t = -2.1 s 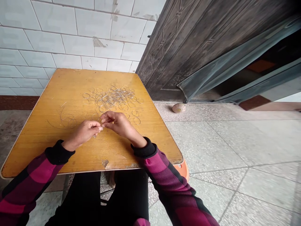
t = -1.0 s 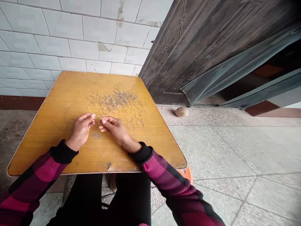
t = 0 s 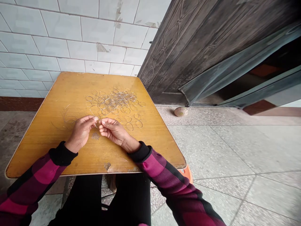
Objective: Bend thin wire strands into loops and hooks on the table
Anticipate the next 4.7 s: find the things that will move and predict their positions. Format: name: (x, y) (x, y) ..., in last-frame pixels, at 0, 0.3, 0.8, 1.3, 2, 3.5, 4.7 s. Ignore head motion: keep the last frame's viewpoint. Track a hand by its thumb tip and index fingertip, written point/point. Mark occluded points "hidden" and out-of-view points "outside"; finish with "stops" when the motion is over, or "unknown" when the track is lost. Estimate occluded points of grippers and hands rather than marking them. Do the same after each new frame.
thin silver wire strand: (98, 121) (99, 122) (104, 130) (105, 136) (94, 120) (105, 124) (105, 126)
left hand: (98, 118)/(97, 122) (99, 121)/(99, 125) (107, 134)/(106, 138) (109, 137)/(107, 140) (97, 120)/(95, 121) (106, 128)/(105, 131) (105, 129)/(106, 132)
right hand: (102, 121)/(100, 123) (103, 120)/(102, 116) (102, 123)/(103, 127) (99, 127)/(100, 131) (99, 132)/(98, 130) (105, 117)/(105, 120) (107, 118)/(102, 116)

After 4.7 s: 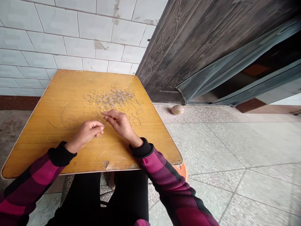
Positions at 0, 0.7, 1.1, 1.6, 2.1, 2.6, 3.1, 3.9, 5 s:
thin silver wire strand: (103, 124) (104, 126) (100, 117) (97, 122) (97, 121) (98, 120) (99, 120) (105, 132) (107, 128)
left hand: (104, 128)/(104, 130) (105, 128)/(103, 132) (96, 117)/(94, 118) (96, 117)/(94, 118) (97, 118)/(96, 120) (97, 118)/(95, 121) (99, 121)/(97, 125) (106, 133)/(105, 134) (106, 128)/(103, 132)
right hand: (105, 117)/(100, 114) (104, 119)/(98, 118) (105, 116)/(102, 114) (101, 121)/(99, 124) (101, 123)/(100, 127) (101, 119)/(98, 129) (100, 120)/(99, 129) (116, 131)/(97, 123) (113, 120)/(96, 120)

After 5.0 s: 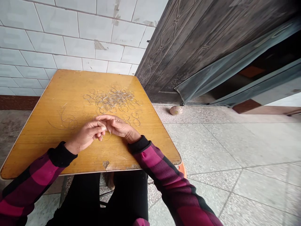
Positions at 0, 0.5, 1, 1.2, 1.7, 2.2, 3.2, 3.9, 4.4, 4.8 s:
thin silver wire strand: (107, 129) (100, 118) (99, 117) (99, 117) (99, 118) (99, 119) (100, 121) stops
left hand: (106, 128)/(103, 132) (99, 120)/(98, 119) (91, 118)/(91, 106) (93, 119)/(97, 116) (92, 119)/(94, 119) (94, 120)/(95, 122) (95, 121)/(97, 123) (96, 121)/(98, 123) (98, 123)/(100, 123) (96, 123)/(100, 125)
right hand: (114, 120)/(96, 120) (103, 119)/(103, 119) (103, 119)/(104, 120) (103, 118)/(104, 120) (101, 121)/(102, 122) (101, 122)/(100, 122) (101, 122)/(101, 123) (101, 124)/(100, 126) stops

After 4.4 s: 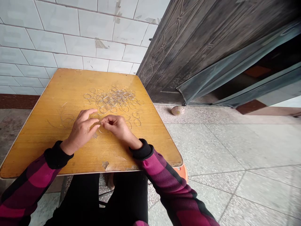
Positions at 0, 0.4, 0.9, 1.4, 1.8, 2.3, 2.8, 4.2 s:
left hand: (97, 123)/(99, 123) (96, 123)/(100, 125) (94, 120)/(100, 120) (92, 120)/(95, 121) (94, 120)/(96, 122) (97, 122)/(100, 120) (97, 123)/(98, 110) (93, 114)/(99, 113)
right hand: (101, 124)/(102, 125) (99, 124)/(100, 126) (100, 121)/(101, 123) (98, 123)/(99, 117) (101, 123)/(98, 121) (103, 121)/(102, 123) (103, 122)/(102, 124) (103, 125)/(99, 123)

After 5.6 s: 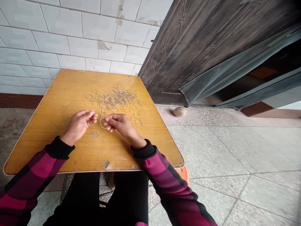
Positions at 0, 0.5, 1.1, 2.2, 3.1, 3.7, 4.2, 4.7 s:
left hand: (95, 112)/(94, 114) (95, 119)/(98, 118) (95, 118)/(96, 120) (96, 119)/(97, 122) (94, 118)/(95, 119) (95, 119)/(96, 119) (95, 119)/(97, 123) (96, 120)/(97, 124)
right hand: (104, 118)/(105, 122) (104, 119)/(106, 123) (103, 122)/(105, 125) (102, 122)/(105, 129) (103, 120)/(104, 127) (100, 119)/(99, 124) (99, 120)/(99, 126) (98, 122)/(101, 130)

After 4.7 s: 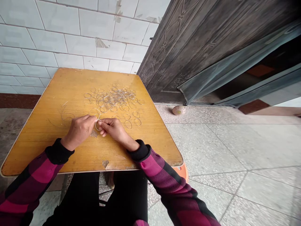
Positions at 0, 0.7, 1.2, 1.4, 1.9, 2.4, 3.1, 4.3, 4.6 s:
thin silver wire strand: (98, 119) (98, 119) (98, 118) (99, 116) (145, 127) (147, 123) (148, 118) stops
thin silver wire strand: (55, 125) (55, 125) (55, 125) (55, 125) (55, 125) (55, 125) (61, 115) (56, 103) (91, 108)
left hand: (94, 120)/(95, 124) (95, 119)/(98, 119) (94, 119)/(98, 115) (92, 117)/(94, 112) (93, 118)/(95, 117) (93, 119)/(96, 118) (60, 113)/(61, 114) (57, 105)/(55, 103) (91, 109)/(89, 108)
right hand: (97, 122)/(100, 129) (97, 121)/(100, 128) (98, 120)/(100, 127) (100, 117)/(102, 123) (143, 127)/(145, 134) (146, 123)/(146, 121) (119, 127)/(114, 127) (110, 126)/(105, 126) (110, 122)/(106, 120)

